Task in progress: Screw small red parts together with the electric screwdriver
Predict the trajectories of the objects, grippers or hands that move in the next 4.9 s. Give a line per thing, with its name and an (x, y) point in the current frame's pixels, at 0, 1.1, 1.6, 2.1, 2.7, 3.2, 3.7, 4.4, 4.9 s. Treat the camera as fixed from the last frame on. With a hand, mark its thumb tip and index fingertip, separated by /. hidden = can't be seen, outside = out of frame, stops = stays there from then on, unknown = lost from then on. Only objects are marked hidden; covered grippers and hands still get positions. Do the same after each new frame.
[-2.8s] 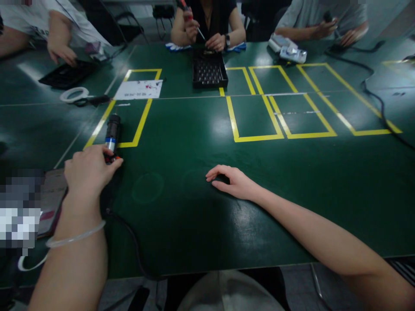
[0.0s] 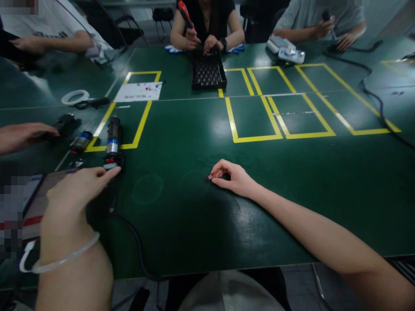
black electric screwdriver with blue and silver motor: (113, 144) (180, 152) (197, 157) (197, 157) (194, 153) (156, 144) (115, 146) stops
small red and orange switch part: (210, 177) (212, 172) (211, 175) (209, 176) (203, 176) (158, 168) (119, 161) (144, 153) (204, 180)
left hand: (123, 168)/(110, 175) (198, 185)/(189, 189) (210, 196)/(201, 200) (209, 196)/(198, 202) (205, 178)/(206, 174) (168, 165)/(169, 162) (125, 161)/(113, 157) (148, 157)/(146, 153) (202, 184)/(203, 178)
right hand: (213, 181)/(213, 176) (215, 174)/(213, 168) (213, 179)/(211, 175) (215, 176)/(212, 174) (216, 183)/(206, 181) stops

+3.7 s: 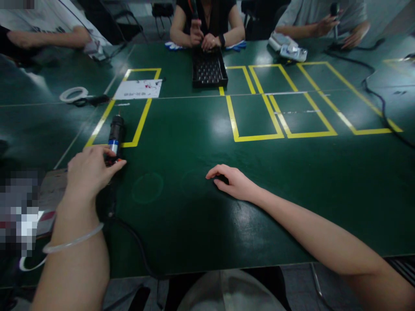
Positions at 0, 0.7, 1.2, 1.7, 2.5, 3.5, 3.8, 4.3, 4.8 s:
black electric screwdriver with blue and silver motor: (114, 144) (114, 144) (114, 144) (114, 144) (116, 144) (189, 158) (198, 160) stops
small red and orange switch part: (118, 160) (144, 152) (205, 179) (207, 184) (209, 181) (213, 172) (212, 176) (212, 179) (207, 181)
left hand: (124, 160)/(112, 156) (147, 156)/(145, 152) (203, 184)/(203, 178) (203, 188)/(203, 183) (130, 174)/(111, 184) (207, 196)/(197, 199) (212, 203)/(201, 206) (212, 203)/(201, 206) (206, 185)/(202, 176)
right hand: (217, 181)/(207, 180) (215, 182)/(207, 180) (211, 181)/(207, 180) (209, 188)/(207, 184) (210, 185)/(209, 179) (213, 176)/(213, 171) (212, 181)/(211, 177) (214, 182)/(212, 176) (214, 183)/(209, 181)

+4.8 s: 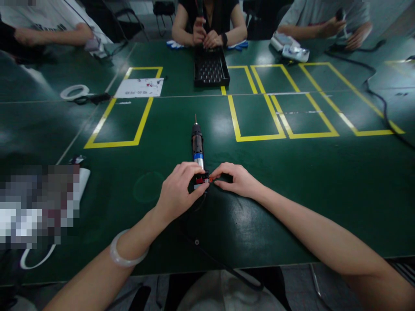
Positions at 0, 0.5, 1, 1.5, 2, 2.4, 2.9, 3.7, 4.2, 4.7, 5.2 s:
black electric screwdriver with blue and silver motor: (198, 158) (189, 154) (130, 140) (114, 141) (115, 141) (115, 141) (115, 141) (115, 141) (123, 140) (130, 139) (190, 144)
small red and orange switch part: (209, 181) (196, 178) (155, 168) (119, 159) (153, 147) (215, 170) (214, 173) (213, 174) (214, 171) (221, 162) (223, 160)
left hand: (209, 185)/(204, 176) (200, 177)/(201, 174) (144, 159)/(144, 151) (124, 160)/(113, 156) (155, 151)/(156, 145) (214, 173)/(214, 168) (212, 177)/(210, 179) (213, 178)/(209, 177) unknown
right hand: (216, 183)/(211, 180) (216, 182)/(209, 180) (216, 182)/(211, 181) (216, 182)/(210, 182) (216, 180)/(211, 179) (219, 168)/(218, 167) (214, 177)/(215, 174) (216, 179)/(214, 173) (217, 177)/(216, 171) (222, 165)/(223, 162) (225, 164)/(225, 160)

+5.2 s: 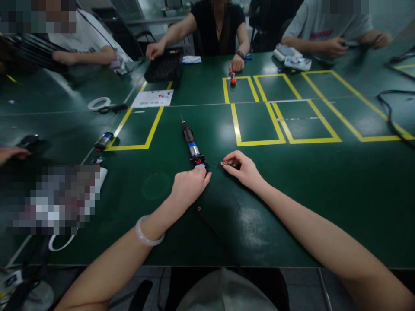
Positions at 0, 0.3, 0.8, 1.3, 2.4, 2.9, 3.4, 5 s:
black electric screwdriver with blue and silver motor: (193, 148) (208, 153) (208, 153) (208, 151) (136, 143) (137, 144) (137, 144) hidden
small red and orange switch part: (223, 162) (221, 169) (218, 171) (217, 169) (138, 157) (140, 152) (220, 170) (229, 170)
left hand: (209, 175)/(201, 178) (218, 186)/(210, 188) (218, 186)/(209, 190) (219, 171)/(219, 156) (147, 156)/(136, 145) (150, 153)/(143, 154) (220, 174)/(222, 165) unknown
right hand: (225, 166)/(225, 162) (222, 172)/(221, 168) (220, 172)/(219, 170) (224, 170)/(219, 168) (225, 168)/(221, 169) (223, 168)/(220, 170) (230, 166)/(227, 167) (230, 172)/(232, 169)

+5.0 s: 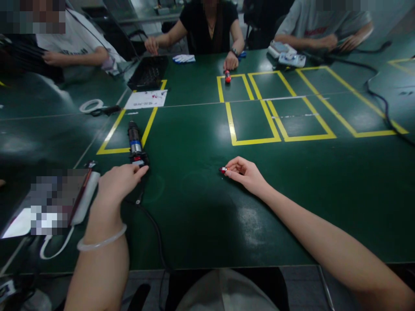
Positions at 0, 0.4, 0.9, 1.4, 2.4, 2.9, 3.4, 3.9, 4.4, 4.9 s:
black electric screwdriver with blue and silver motor: hidden (170, 151) (214, 158) (214, 157) (213, 153) (161, 145) (130, 144) (134, 143) stops
small red and orange switch part: (223, 170) (222, 169) (226, 173) (224, 177) (223, 174) (162, 162) (136, 158) (200, 160) (219, 177) (220, 177)
right hand: (225, 173)/(227, 169) (224, 172)/(225, 169) (229, 177)/(228, 174) (226, 180)/(223, 177) (230, 175)/(224, 173) (230, 175)/(225, 176) (229, 175)/(225, 176) (229, 176)/(223, 176) (222, 181)/(221, 177) (223, 182)/(222, 177)

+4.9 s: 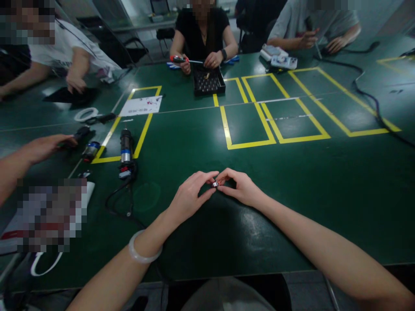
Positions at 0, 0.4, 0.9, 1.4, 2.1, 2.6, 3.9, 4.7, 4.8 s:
black electric screwdriver with blue and silver motor: (126, 155) (126, 155) (134, 153) (175, 161) (205, 167) (203, 167) (136, 150) (126, 154) (126, 154)
small red and orange switch part: (215, 183) (217, 182) (217, 182) (221, 177) (220, 183) (217, 185) hidden (157, 162) (181, 166)
left hand: (214, 189)/(218, 174) (148, 170)/(141, 163) (154, 174)/(146, 184) (201, 184)/(193, 190) (222, 206)/(213, 210) (220, 202)/(208, 208) (149, 167)/(149, 158) (159, 164)/(160, 161) (178, 168)/(182, 164)
right hand: (219, 188)/(217, 184) (220, 186)/(218, 182) (220, 185)/(219, 181) (224, 179)/(221, 173) (223, 185)/(220, 183) stops

